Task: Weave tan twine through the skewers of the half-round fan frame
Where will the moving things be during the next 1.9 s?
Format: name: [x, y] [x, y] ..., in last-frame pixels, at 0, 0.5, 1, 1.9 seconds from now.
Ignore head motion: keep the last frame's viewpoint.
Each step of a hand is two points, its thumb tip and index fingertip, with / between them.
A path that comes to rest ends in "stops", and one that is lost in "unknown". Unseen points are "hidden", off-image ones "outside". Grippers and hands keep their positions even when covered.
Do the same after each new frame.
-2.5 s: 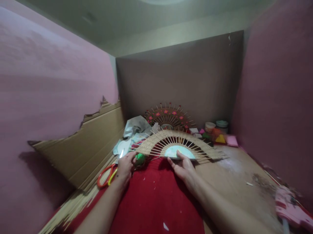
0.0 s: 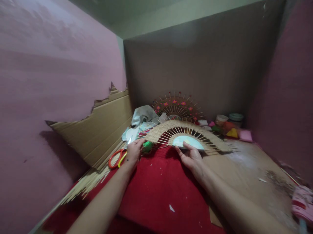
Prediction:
right hand: [183, 143]/[186, 141] [172, 149]/[169, 149] [160, 148]/[157, 148] [157, 154]/[157, 152]

